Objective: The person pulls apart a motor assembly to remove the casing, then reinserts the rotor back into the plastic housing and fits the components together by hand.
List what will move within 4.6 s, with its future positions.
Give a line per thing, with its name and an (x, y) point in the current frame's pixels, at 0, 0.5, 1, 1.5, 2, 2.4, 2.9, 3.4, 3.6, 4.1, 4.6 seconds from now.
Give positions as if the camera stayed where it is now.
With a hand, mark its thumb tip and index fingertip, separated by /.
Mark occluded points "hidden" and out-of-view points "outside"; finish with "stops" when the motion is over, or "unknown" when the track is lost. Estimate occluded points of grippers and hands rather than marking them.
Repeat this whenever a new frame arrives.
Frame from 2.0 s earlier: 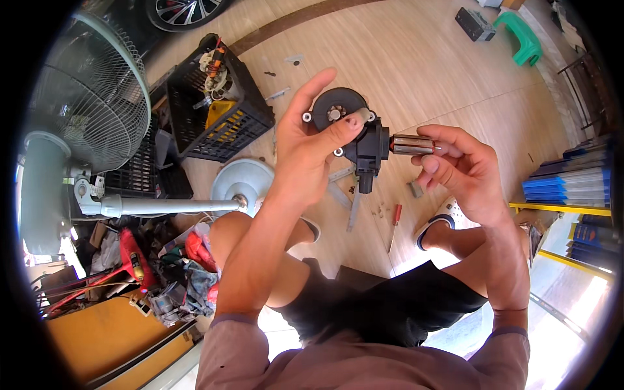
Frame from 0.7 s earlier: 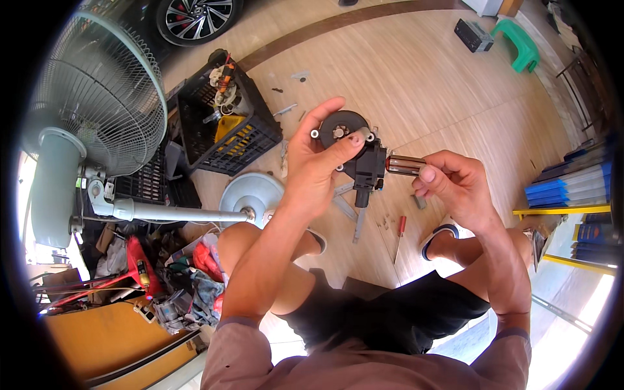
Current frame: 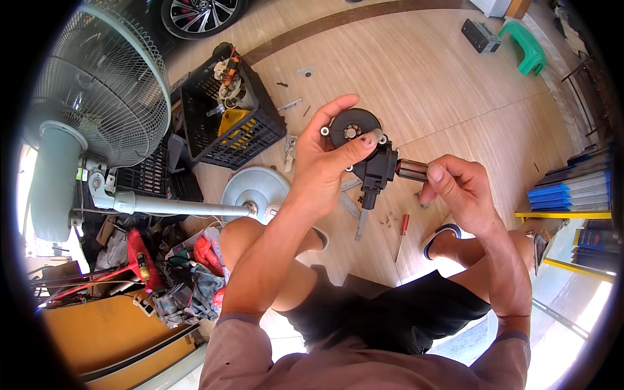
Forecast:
black plastic motor gear housing: (367, 149) (369, 149) (371, 154) (368, 151) (364, 154) (356, 145) (332, 144) (337, 133) (333, 131) (337, 137) (338, 146)
metal motor rotor with copper windings: (414, 171) (420, 172) (416, 176) (415, 172) (406, 172) (409, 165) (382, 159) (389, 147) (383, 148) (386, 151) (395, 160)
left hand: (374, 137)/(356, 99) (376, 138)/(358, 98) (380, 144)/(363, 104) (377, 143)/(360, 104) (371, 144)/(357, 106) (357, 138)/(347, 98) (340, 126)/(327, 94) (341, 116)/(340, 96) (341, 113)/(335, 94) (341, 120)/(337, 94) (339, 134)/(329, 98)
right hand: (432, 168)/(424, 182) (425, 184)/(422, 154) (430, 172)/(418, 185) (424, 178)/(416, 168) (417, 185)/(409, 168) (411, 176)/(406, 162) (392, 167)/(388, 162) (392, 153)/(388, 156) (390, 151)/(386, 160) (393, 158)/(383, 163) (395, 172)/(390, 165)

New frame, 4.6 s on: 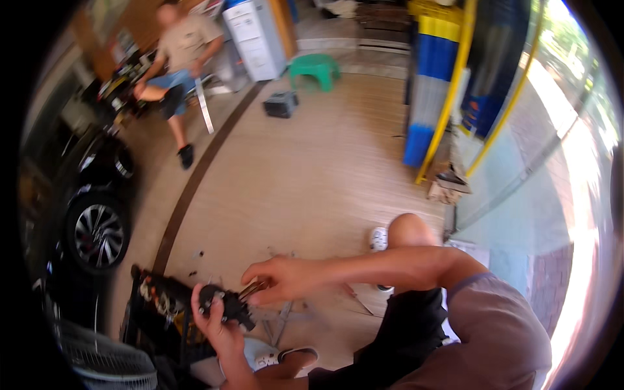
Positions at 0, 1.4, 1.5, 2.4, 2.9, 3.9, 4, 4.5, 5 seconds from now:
black plastic motor gear housing: (226, 305) (243, 297) (242, 295) (241, 294) (242, 294) hidden hidden (241, 295) (242, 297)
metal motor rotor with copper windings: (253, 289) (273, 285) stops
left hand: (218, 300)/(200, 283) (237, 291)/(218, 276) stops
right hand: (254, 297)/(257, 291) (276, 288)/(275, 285) (271, 284)/(268, 282) (281, 287)/(276, 282) (273, 282)/(269, 280) (280, 289)/(272, 281) (279, 288)/(270, 281) (276, 284)/(269, 280) (282, 292)/(272, 282)

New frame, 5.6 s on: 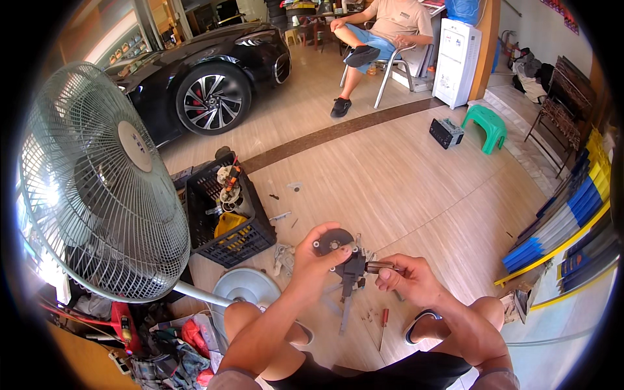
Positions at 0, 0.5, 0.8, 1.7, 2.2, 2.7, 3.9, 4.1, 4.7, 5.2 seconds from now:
left hand: (347, 248)/(339, 226) (349, 247)/(339, 225) (352, 246)/(341, 224) (356, 249)/(346, 226) (356, 253)/(347, 223) (352, 256)/(344, 237) (347, 253)/(341, 240) (346, 252)/(339, 239) stops

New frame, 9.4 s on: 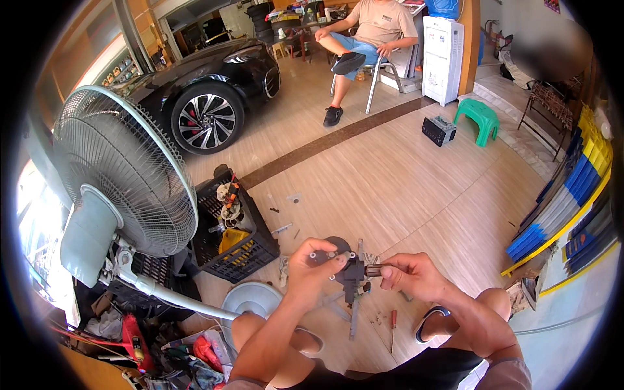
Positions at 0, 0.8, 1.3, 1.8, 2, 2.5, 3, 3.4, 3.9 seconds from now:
black plastic motor gear housing: (346, 265) (345, 264) (347, 267) (346, 265) (345, 265) (347, 265) (346, 265) (358, 257) (359, 254)
metal motor rotor with copper windings: (374, 270) (377, 269) (376, 273) (374, 271) (376, 270) (377, 270) (384, 267) (398, 257) (402, 252)
left hand: (342, 258)/(334, 249) (342, 257)/(333, 247) (344, 260)/(334, 250) (341, 258)/(333, 249) (342, 258)/(334, 248) (343, 259)/(335, 248) (351, 256)/(341, 245) (361, 249)/(352, 238) (362, 248)/(354, 237)
right hand: (384, 277)/(377, 266) (385, 274)/(377, 266) (386, 270)/(381, 280) (384, 273)/(379, 276) (383, 275)/(380, 281) (383, 284)/(378, 276) (386, 276)/(380, 268) (401, 256)/(395, 259) (409, 247)/(401, 249)

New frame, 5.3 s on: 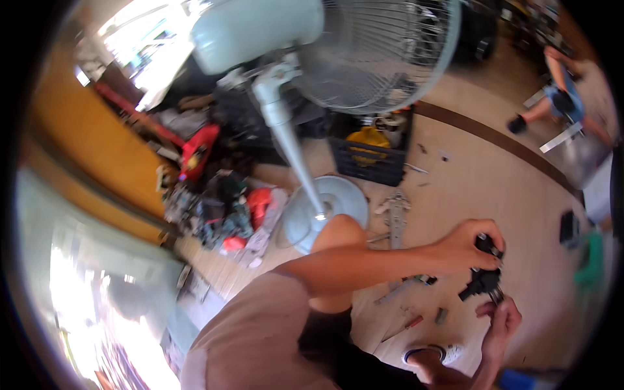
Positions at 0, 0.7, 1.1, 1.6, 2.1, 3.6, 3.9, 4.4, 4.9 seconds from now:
black plastic motor gear housing: (485, 268) (464, 263) (457, 253) (455, 244) (447, 250) (465, 256) (461, 248) (464, 246) (471, 246)
metal motor rotor with copper windings: (496, 296) (473, 292) (464, 282) (462, 270) (460, 276) (467, 285) (467, 279) (472, 278) (477, 279)
left hand: (493, 264)/(497, 249) (473, 257)/(478, 239) (469, 224)/(474, 216) (470, 211)/(471, 216) (460, 221)/(462, 223) (476, 222)/(481, 249) (472, 216)/(477, 240) (474, 215)/(478, 240) (481, 214)/(484, 238)
right hand: (502, 301)/(493, 294) (474, 300)/(470, 289) (462, 289)/(460, 279) (469, 278)/(453, 282) (478, 271)/(449, 289) (478, 290)/(466, 284) (463, 291)/(472, 279) (476, 289)/(467, 286) (475, 289)/(478, 283)

